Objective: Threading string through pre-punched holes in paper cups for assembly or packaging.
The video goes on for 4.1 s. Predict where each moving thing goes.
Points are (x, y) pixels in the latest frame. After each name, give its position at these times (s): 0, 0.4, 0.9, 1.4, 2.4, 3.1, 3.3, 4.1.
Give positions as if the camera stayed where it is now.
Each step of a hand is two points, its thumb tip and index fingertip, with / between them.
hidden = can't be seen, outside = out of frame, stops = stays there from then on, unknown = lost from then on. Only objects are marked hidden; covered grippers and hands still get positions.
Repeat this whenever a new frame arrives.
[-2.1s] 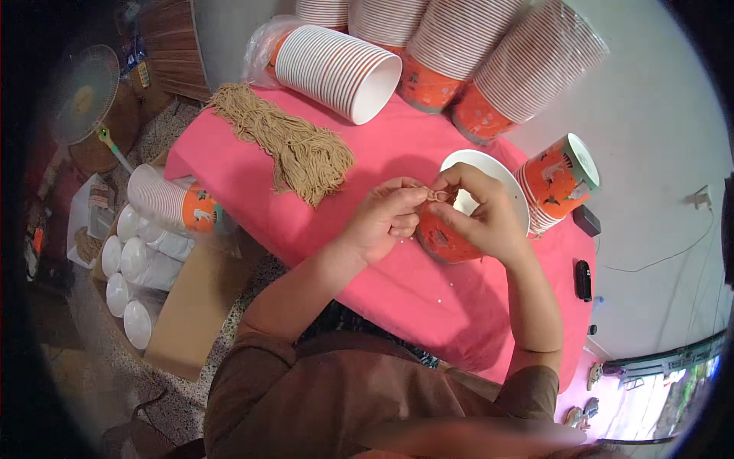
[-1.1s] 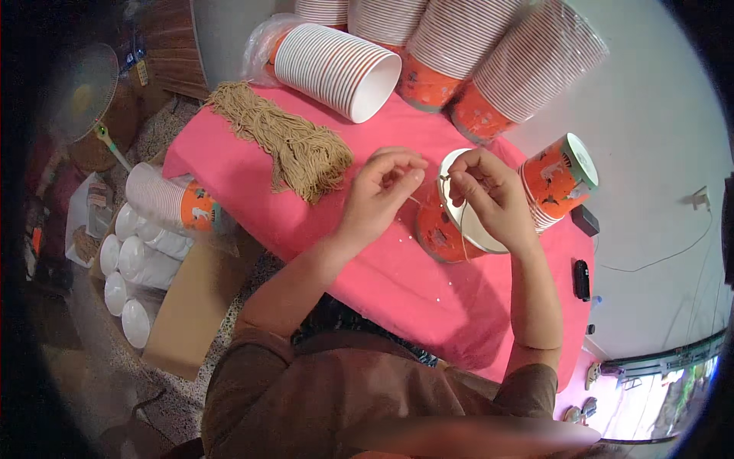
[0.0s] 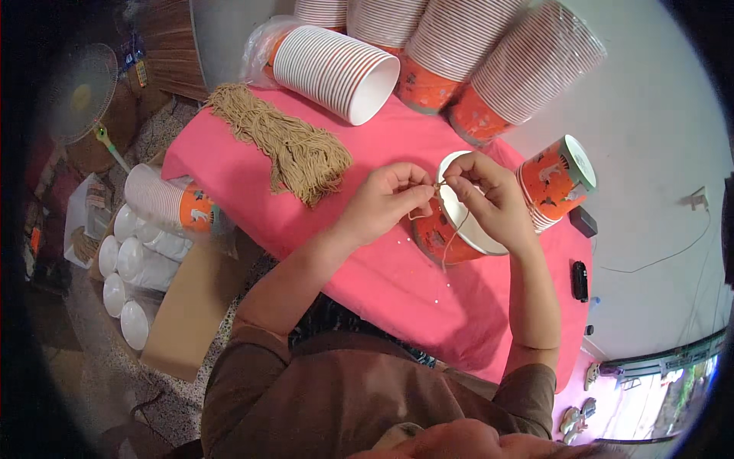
piece of tan twine: (442, 188) (443, 189) (447, 188) (444, 193) (450, 192) (457, 187) (457, 188) (438, 202)
right hand: (451, 183)/(451, 179) (452, 184)/(453, 180) (464, 174)/(457, 173) (451, 187)/(450, 183) (455, 178)/(452, 179) (468, 171)/(465, 173) (470, 170)/(467, 176) (455, 215)/(453, 201)

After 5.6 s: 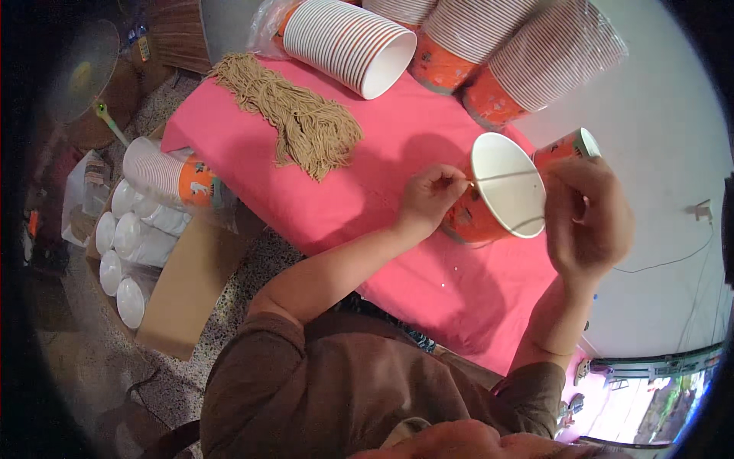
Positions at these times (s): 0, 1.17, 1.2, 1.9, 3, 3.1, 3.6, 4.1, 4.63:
orange printed paper cup: (494, 193) (501, 200) (502, 200) (478, 198) (492, 190) (492, 190) (492, 190) (489, 189) (506, 186)
piece of tan twine: (514, 176) (425, 267) (424, 267) (492, 239) (523, 187) (522, 188) (492, 203) (490, 174) (502, 180)
left hand: (461, 181)/(460, 178) (464, 200)/(453, 205) (464, 199)/(452, 203) (399, 112)/(401, 107) (474, 228)/(479, 206) (466, 214)/(473, 206) (477, 216)/(477, 189) (452, 203)/(461, 190) (439, 225)/(458, 213)
right hand: (547, 177)/(558, 171) (418, 322)/(419, 312) (416, 322)/(418, 312) (519, 251)/(513, 239) (566, 182)/(559, 166) (573, 181)/(569, 165) (483, 237)/(485, 172) (498, 208)/(496, 207) (485, 229)/(490, 227)

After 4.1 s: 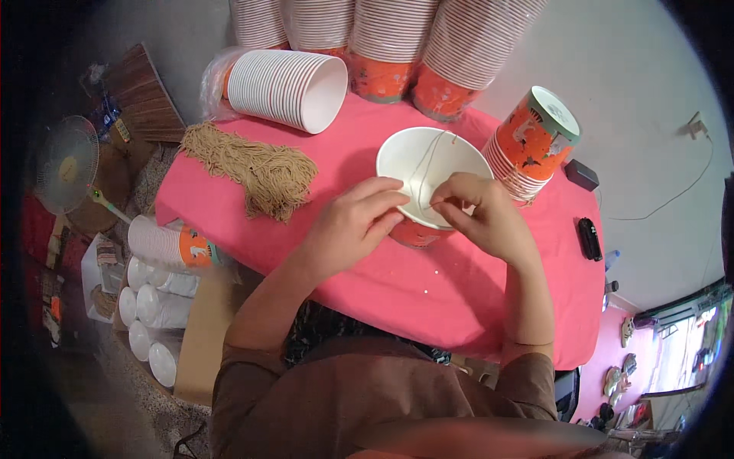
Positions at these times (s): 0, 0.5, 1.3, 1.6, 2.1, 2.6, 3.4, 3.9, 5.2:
orange printed paper cup: (432, 187) (451, 178) (452, 179) (454, 180) (449, 185) (448, 178) (437, 182) (436, 182) (431, 186)
piece of tan twine: (425, 172) (442, 173) (437, 170) (441, 170) (454, 173) (460, 165) (411, 183) (404, 176) (400, 187)
left hand: (396, 213)/(401, 197) (392, 237)/(405, 221) (393, 240)/(407, 220) (398, 237)/(411, 220) (406, 201)/(410, 187) (406, 201)/(403, 194) (400, 180)/(406, 179) (394, 178)/(400, 185) (401, 192)/(403, 189)
right hand: (444, 204)/(442, 203) (440, 228)/(442, 225) (434, 238)/(439, 231) (432, 238)/(436, 231) (434, 235)/(433, 216) (418, 206)/(418, 198) (430, 187)/(422, 180) (425, 190)/(417, 168) (414, 183)/(416, 178)

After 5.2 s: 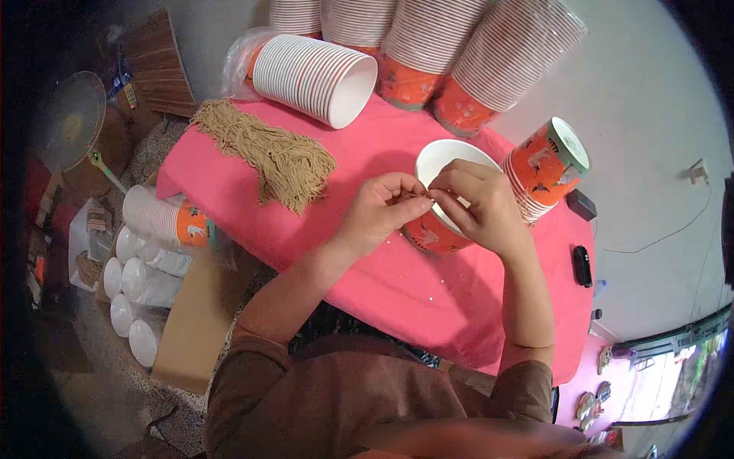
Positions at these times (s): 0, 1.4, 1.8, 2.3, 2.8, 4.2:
orange printed paper cup: (455, 199) (455, 200) (453, 200) (451, 203) (444, 206) (443, 213)
piece of tan twine: (428, 195) (427, 195) (433, 189) (439, 190) (434, 197) (416, 207)
left hand: (427, 201)/(428, 197) (414, 195)/(418, 198) (417, 193)/(423, 197) (418, 196)/(426, 197) (406, 199)/(412, 200) (390, 211)/(396, 213)
right hand: (442, 193)/(445, 189) (439, 194)/(438, 188) (447, 184)/(447, 182) (454, 184)/(453, 183) (456, 193)/(457, 195) (429, 203)/(439, 198)

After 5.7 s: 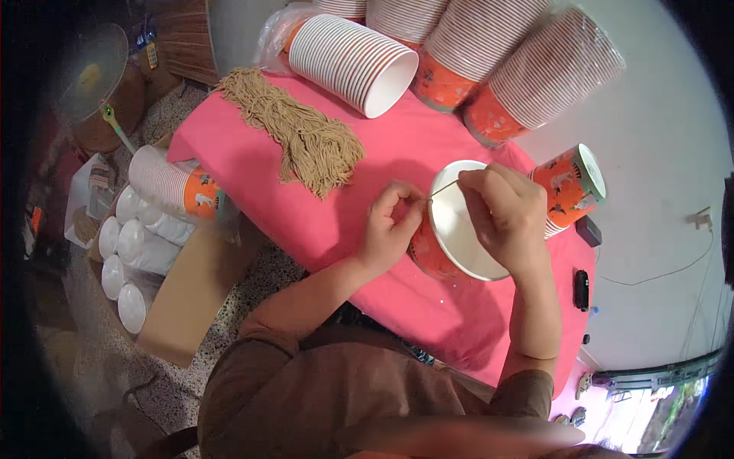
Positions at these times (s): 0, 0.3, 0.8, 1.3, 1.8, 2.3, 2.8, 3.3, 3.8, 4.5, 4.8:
orange printed paper cup: (461, 221) (471, 232) (493, 201) (479, 201) (478, 199) (485, 214) (502, 223) (503, 226) (502, 225) (499, 226) (483, 224)
piece of tan twine: (446, 186) (467, 183) (478, 187) (497, 198) (484, 250) (484, 250) (457, 258) (454, 259) (451, 261) (441, 260) (485, 231)
left hand: (419, 204)/(418, 200) (436, 212)/(438, 206) (459, 234)/(460, 223) (453, 194)/(462, 189) (451, 194)/(464, 187) (464, 197)/(478, 190) (469, 235)/(484, 229) (463, 233)/(484, 231) (467, 234)/(482, 230) (465, 237)/(479, 233) (465, 166)/(472, 148)
right hand: (471, 189)/(470, 185) (489, 176)/(490, 171) (486, 175)/(488, 168) (519, 201)/(521, 199) (504, 267)/(506, 258) (510, 277)/(513, 263) (474, 287)/(479, 270) (470, 294)/(470, 277) (470, 291)/(469, 280) (462, 296)/(464, 287) (503, 289)/(520, 257)

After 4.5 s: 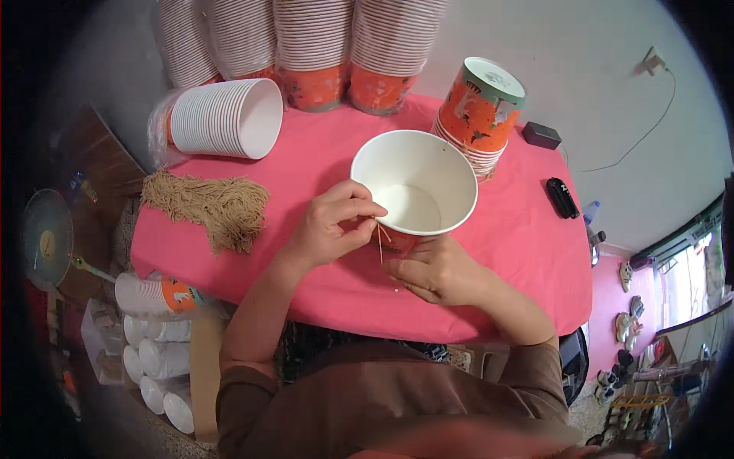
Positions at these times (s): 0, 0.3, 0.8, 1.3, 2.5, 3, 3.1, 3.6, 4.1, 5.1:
orange printed paper cup: (413, 190) (394, 198) (479, 84) (493, 64) (485, 99) stops
piece of tan twine: (381, 250) (406, 202) (468, 143) (521, 94) (496, 134) (492, 137) (491, 136) (492, 141) (492, 141) hidden
left hand: (371, 224)/(381, 214) (334, 159)/(335, 137) (348, 169)/(353, 163) (351, 182)/(356, 177) (353, 186)/(359, 181) (352, 185)/(358, 179) (352, 185)/(358, 180) (355, 187)/(361, 182) (356, 182)/(363, 178) (239, 138)/(233, 120)
right hand: (399, 281)/(394, 273) (442, 253)/(434, 215) (554, 66)/(544, 68) (543, 33)/(539, 47) (530, 80)/(525, 87) (528, 82)/(523, 88) (529, 82)/(524, 89) (532, 88)/(520, 106) (496, 185)/(494, 181) (252, 151)/(259, 149)

